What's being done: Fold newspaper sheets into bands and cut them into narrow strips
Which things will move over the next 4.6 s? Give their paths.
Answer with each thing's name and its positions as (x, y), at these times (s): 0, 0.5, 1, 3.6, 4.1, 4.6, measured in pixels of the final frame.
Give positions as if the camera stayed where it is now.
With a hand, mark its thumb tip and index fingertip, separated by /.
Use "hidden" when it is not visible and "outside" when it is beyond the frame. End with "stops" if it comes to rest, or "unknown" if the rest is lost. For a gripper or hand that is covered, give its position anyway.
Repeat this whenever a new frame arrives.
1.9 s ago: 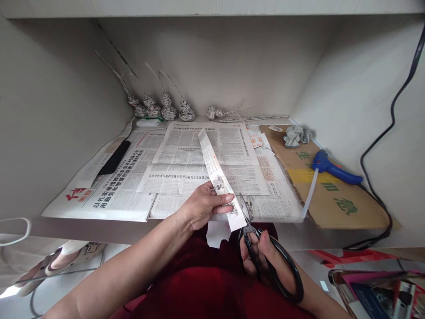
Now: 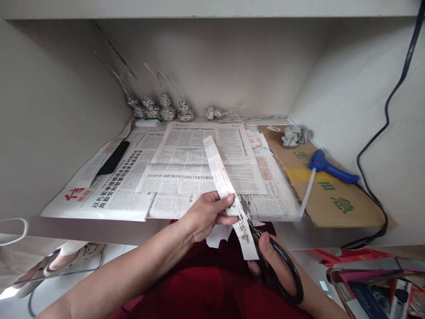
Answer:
folded newspaper strip: (230, 195) (231, 196) (236, 207) (247, 232) (246, 234) (246, 238)
thin newspaper trimming: hidden hidden hidden (289, 234) (288, 231) (279, 237)
left hand: (237, 196)/(240, 199) (235, 195)/(238, 193) (239, 202)/(243, 201) (244, 206)/(243, 205) (239, 201)/(242, 207) (240, 203)/(242, 205)
right hand: (257, 233)/(255, 270) (259, 237)/(259, 265) (259, 232)/(246, 251) unknown

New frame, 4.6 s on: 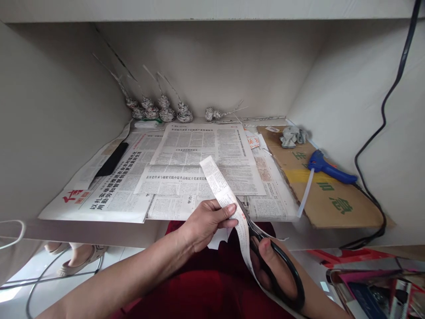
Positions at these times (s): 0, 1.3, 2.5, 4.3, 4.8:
folded newspaper strip: (244, 239) (232, 251) (222, 254) (207, 258) (202, 259)
thin newspaper trimming: (278, 238) (289, 239) (277, 237) hidden (262, 231)
right hand: (258, 238)/(259, 269) (258, 234)/(247, 265) (258, 235)/(255, 267) (256, 237)/(250, 267) (257, 237)/(251, 268)

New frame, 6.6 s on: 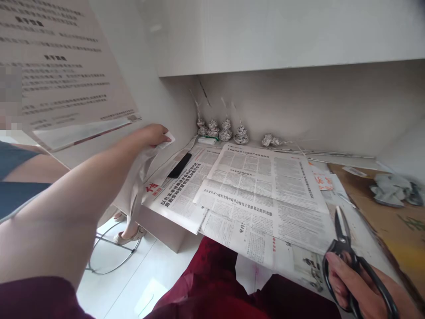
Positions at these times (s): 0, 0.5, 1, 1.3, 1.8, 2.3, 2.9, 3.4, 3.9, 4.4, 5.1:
black scissors: hidden hidden (345, 254) (342, 254) (384, 222) (376, 214) (379, 216) stops
folded newspaper strip: (138, 182) (161, 168) (181, 157) stops

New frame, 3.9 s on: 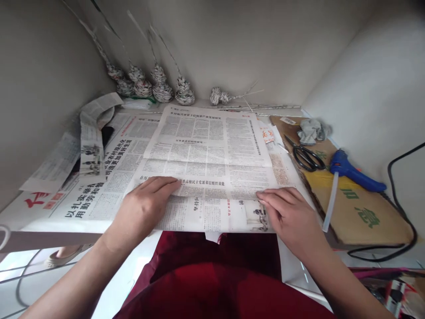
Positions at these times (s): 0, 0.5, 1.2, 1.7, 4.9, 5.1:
left hand: (165, 194)/(182, 185) (131, 194)/(146, 189) (157, 208)/(158, 185) (164, 203)/(179, 191) unknown
right hand: (266, 201)/(255, 197) (272, 210)/(263, 205) (270, 212)/(256, 202) (260, 210)/(250, 202) (264, 198)/(264, 200) (264, 195)/(267, 200)

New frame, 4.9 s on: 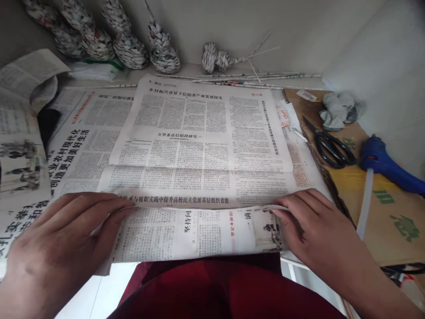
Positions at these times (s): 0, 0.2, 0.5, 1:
right hand: (278, 210)/(277, 213) (279, 207)/(282, 211) (271, 202)/(283, 208) (267, 198)/(283, 202)

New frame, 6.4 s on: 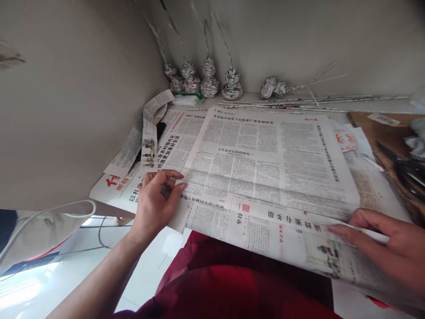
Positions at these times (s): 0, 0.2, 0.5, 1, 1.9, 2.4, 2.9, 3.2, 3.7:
newspaper sheet: (260, 167) (261, 164) (260, 166) (262, 166) (257, 164) (253, 162) (256, 163) (254, 164) (252, 162)
left hand: (182, 184)/(180, 181) (183, 184)/(181, 189) (184, 186)/(190, 187) (201, 218)/(211, 192) (238, 249)/(249, 208) (233, 243)/(254, 210) (238, 247)/(254, 210) (245, 260)/(259, 215) (236, 245)/(258, 212)

